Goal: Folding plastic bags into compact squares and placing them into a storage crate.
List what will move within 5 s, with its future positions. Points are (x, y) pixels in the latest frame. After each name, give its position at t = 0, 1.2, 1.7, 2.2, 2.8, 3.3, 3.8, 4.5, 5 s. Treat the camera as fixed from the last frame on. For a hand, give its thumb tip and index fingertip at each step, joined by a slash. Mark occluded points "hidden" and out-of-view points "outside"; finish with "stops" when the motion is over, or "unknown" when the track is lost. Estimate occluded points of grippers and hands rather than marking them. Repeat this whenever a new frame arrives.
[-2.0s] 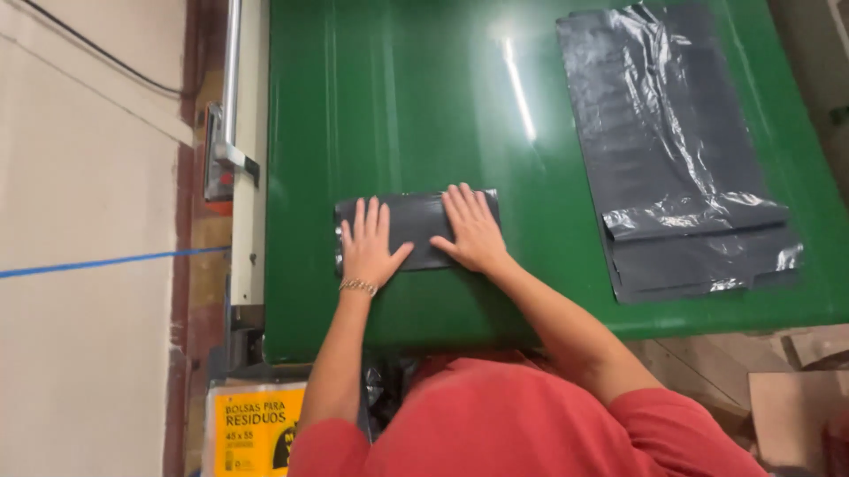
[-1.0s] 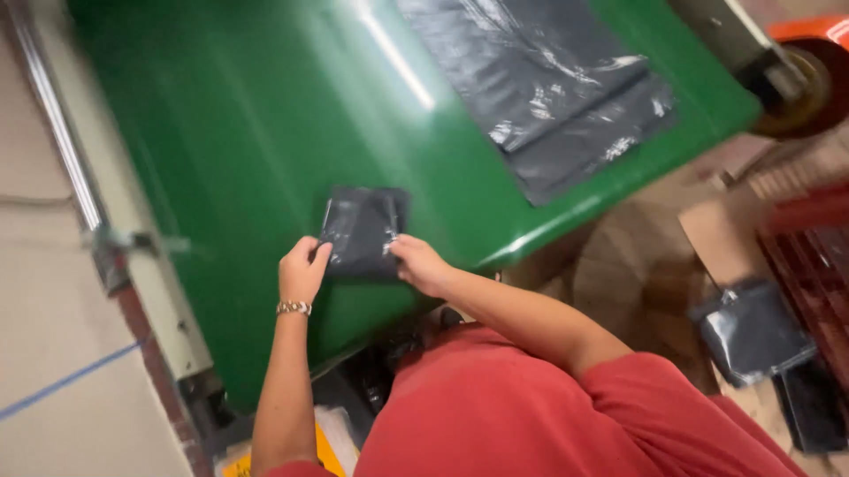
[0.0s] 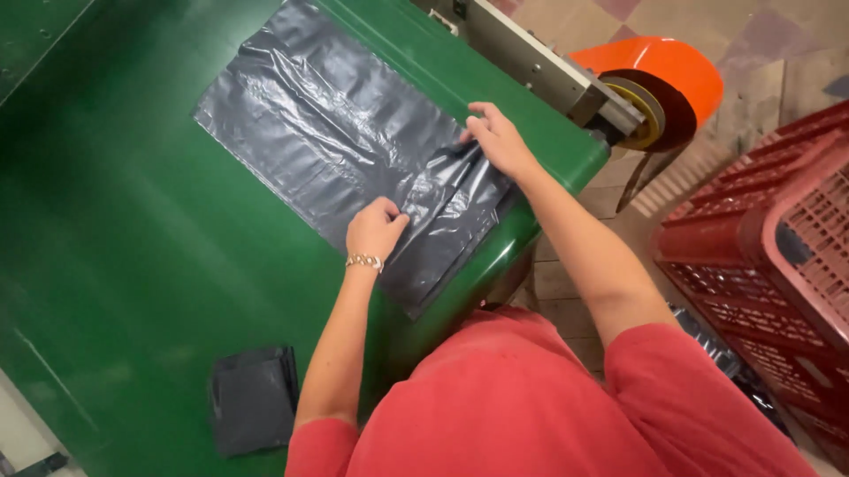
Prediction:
black plastic bag: (356, 152) (347, 162) (351, 168) (333, 163) (369, 213) (348, 184) (344, 181) (349, 208) (366, 207)
left hand: (407, 216)/(394, 216) (498, 264)/(474, 214) (381, 231)/(340, 206) (415, 289)/(401, 272) (299, 232)/(290, 229) (266, 190)/(252, 194) (259, 192)/(239, 192) (255, 244)/(291, 215) (318, 245)/(291, 237)
right hand: (468, 121)/(469, 108) (466, 168)/(485, 151) (468, 174)/(486, 144) (457, 156)/(444, 133) (421, 149)/(428, 137) (360, 111)/(372, 83) (349, 115)/(366, 76) (411, 161)/(392, 156) (420, 196)/(400, 159)

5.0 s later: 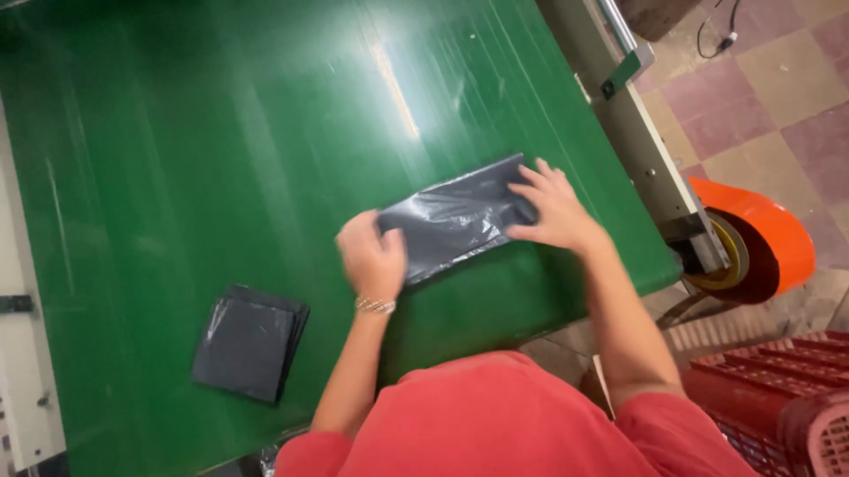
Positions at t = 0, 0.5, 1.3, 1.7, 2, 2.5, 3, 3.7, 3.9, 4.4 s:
black plastic bag: (248, 343) (248, 343) (248, 343) (248, 343) (248, 343) (255, 336) (220, 355) (256, 340) (266, 393) outside
black plastic bag: (455, 219) (445, 221) (492, 233) (503, 230) (475, 278) (367, 329) (256, 333) (271, 332) (279, 389) outside
left hand: (394, 231)/(376, 211) (432, 281)/(410, 240) (454, 215)/(450, 222) (471, 210)/(460, 198) (435, 278)/(426, 267) (222, 341)/(202, 342) (187, 328)/(190, 331) (245, 330)/(226, 318) (256, 378)/(247, 366) outside/(464, 434)
right hand: (509, 233)/(505, 191) (475, 216)/(481, 175) (507, 250)/(499, 249) (508, 249)/(518, 259) (466, 279)/(482, 251) (378, 334)/(382, 331) (273, 331)/(277, 330) (275, 337)/(295, 310) (275, 404)/(310, 336) outside

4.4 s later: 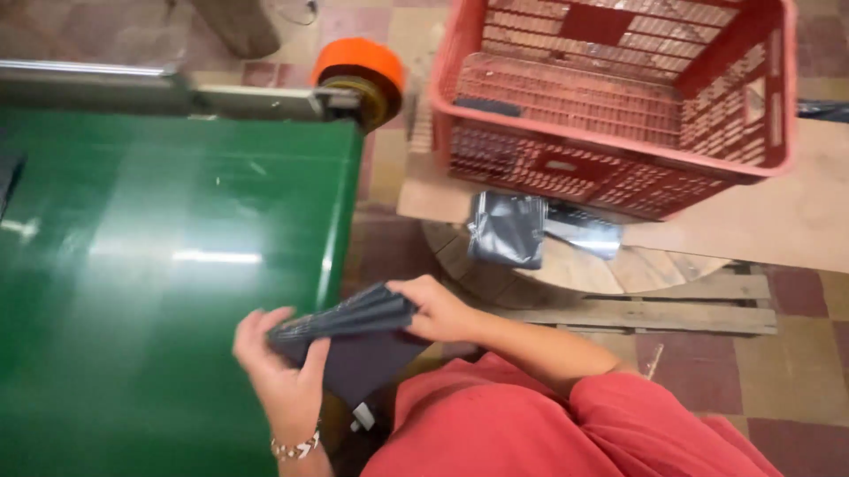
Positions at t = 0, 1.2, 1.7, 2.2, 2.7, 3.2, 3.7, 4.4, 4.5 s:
black plastic bag: (352, 347) (478, 127) hidden hidden hidden hidden hidden hidden hidden
black plastic bag: (356, 325) (482, 119) hidden hidden hidden hidden hidden hidden hidden
black plastic bag: hidden outside outside outside outside outside outside (115, 472) (113, 475)
left hand: (328, 341)/(263, 322) (463, 288)/(462, 285) (364, 376)/(363, 373) outside outside outside outside outside outside
right hand: (390, 314)/(383, 312) (497, 128)/(511, 139) (420, 185)/(416, 178) (210, 462)/(193, 460) (220, 456)/outside outside/(200, 476) (108, 428)/(115, 422) (40, 417)/(42, 405) (41, 420)/(31, 399)

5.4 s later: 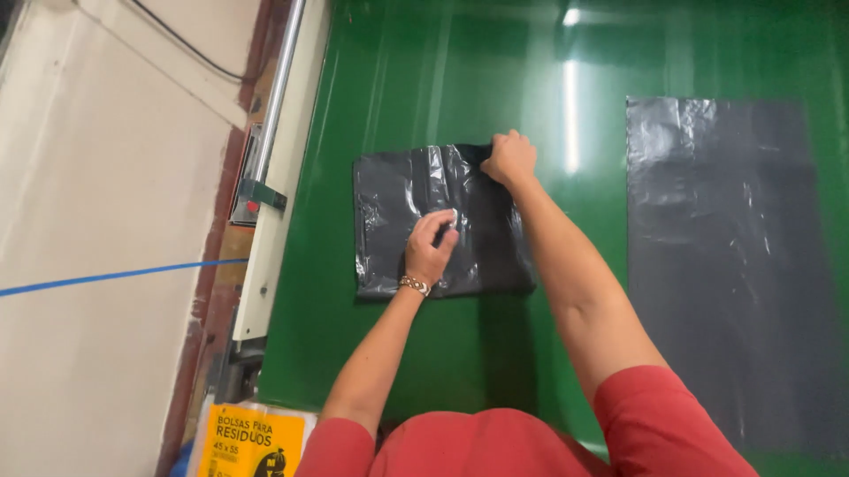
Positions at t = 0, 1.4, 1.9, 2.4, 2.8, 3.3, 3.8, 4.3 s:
black plastic bag: (442, 220) (455, 298) (468, 282) (441, 286) stops
black plastic bag: (732, 272) (732, 272) (732, 272) (693, 274) (699, 263) (699, 300) (650, 244) (637, 250)
left hand: (455, 226)/(454, 215) (440, 306)/(437, 312) (440, 265)/(425, 265) (635, 429)/(652, 402) (693, 465)/(701, 421) (660, 434)/(650, 423) (640, 177)/(621, 182) (677, 203)/(663, 185)
right hand: (487, 161)/(497, 147) (442, 346)/(437, 339) (508, 319)/(499, 318) (795, 422)/outside outside outside (784, 211)/(804, 210) (748, 197)/(774, 182)

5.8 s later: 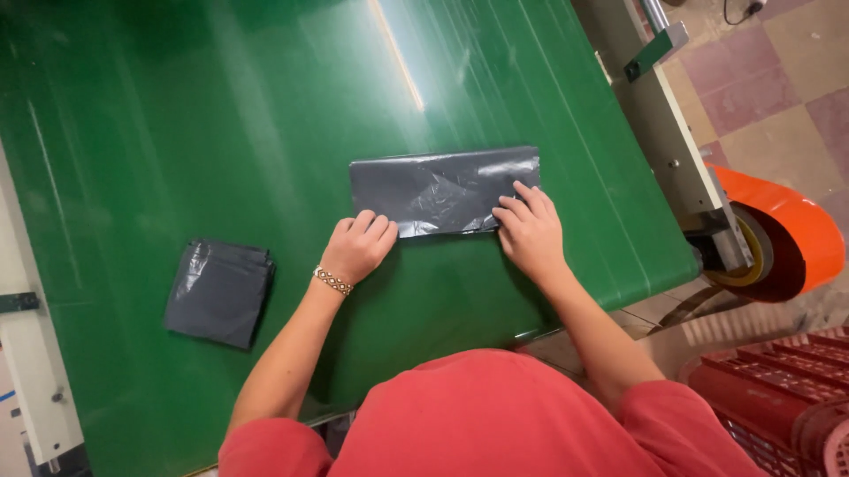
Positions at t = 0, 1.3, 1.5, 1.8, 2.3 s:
black plastic bag: (219, 293) (219, 293) (219, 293) (175, 289) (233, 283)
black plastic bag: (446, 192) (485, 211) (453, 229) (258, 266) (229, 274)
left hand: (390, 228)/(387, 228) (451, 195)/(442, 187) (416, 241)/(404, 233) (215, 274)/(192, 275) (216, 261)/(188, 254)
right hand: (503, 218)/(494, 210) (494, 232)/(504, 235) (455, 246)/(471, 223) (286, 282)/(295, 258) (234, 287)/(248, 266)

